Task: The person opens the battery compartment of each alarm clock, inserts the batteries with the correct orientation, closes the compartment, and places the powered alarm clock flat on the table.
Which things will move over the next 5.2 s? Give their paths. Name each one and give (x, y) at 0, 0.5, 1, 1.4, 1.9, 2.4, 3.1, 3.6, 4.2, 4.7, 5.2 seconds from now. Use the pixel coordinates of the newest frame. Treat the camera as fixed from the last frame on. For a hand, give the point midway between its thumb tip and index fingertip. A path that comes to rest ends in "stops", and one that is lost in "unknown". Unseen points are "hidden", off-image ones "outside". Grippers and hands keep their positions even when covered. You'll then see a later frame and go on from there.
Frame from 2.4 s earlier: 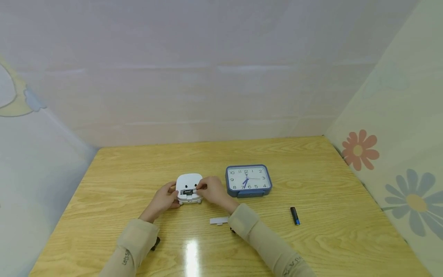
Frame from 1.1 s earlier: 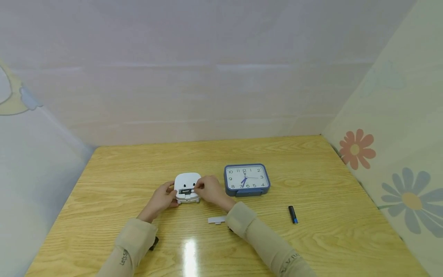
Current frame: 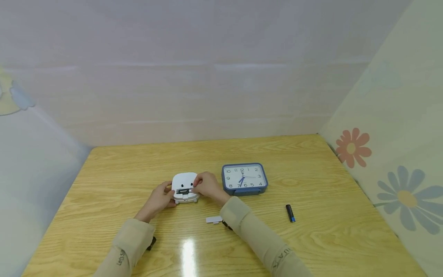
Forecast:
right hand: (197, 191) (197, 191) (196, 191) (196, 191) (198, 196) (201, 201) (207, 214) (216, 225) (220, 227) (218, 222) (217, 219)

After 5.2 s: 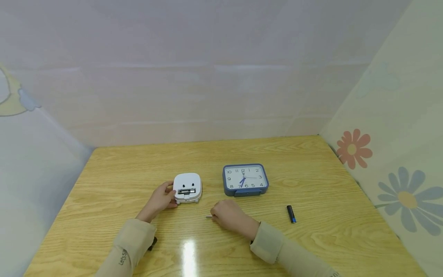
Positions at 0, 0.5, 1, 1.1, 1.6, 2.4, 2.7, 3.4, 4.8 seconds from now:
white battery cover: (210, 216) (208, 209) (204, 199) (203, 198) (200, 192) (187, 189) stops
right hand: (218, 219) (215, 212) (212, 204) (211, 203) (208, 197) (195, 191) (194, 191) (192, 191) (196, 190)

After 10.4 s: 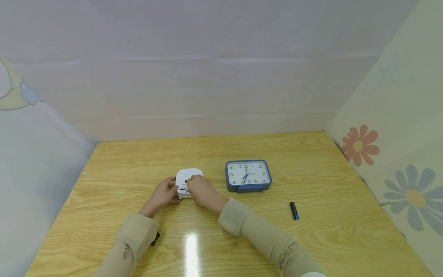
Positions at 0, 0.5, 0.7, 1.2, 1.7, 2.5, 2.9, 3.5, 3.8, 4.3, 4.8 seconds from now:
right hand: (195, 190) (195, 190) (195, 191) (195, 189) (198, 181) (198, 181) (198, 181) (202, 180) (203, 179) (205, 177) (204, 174)

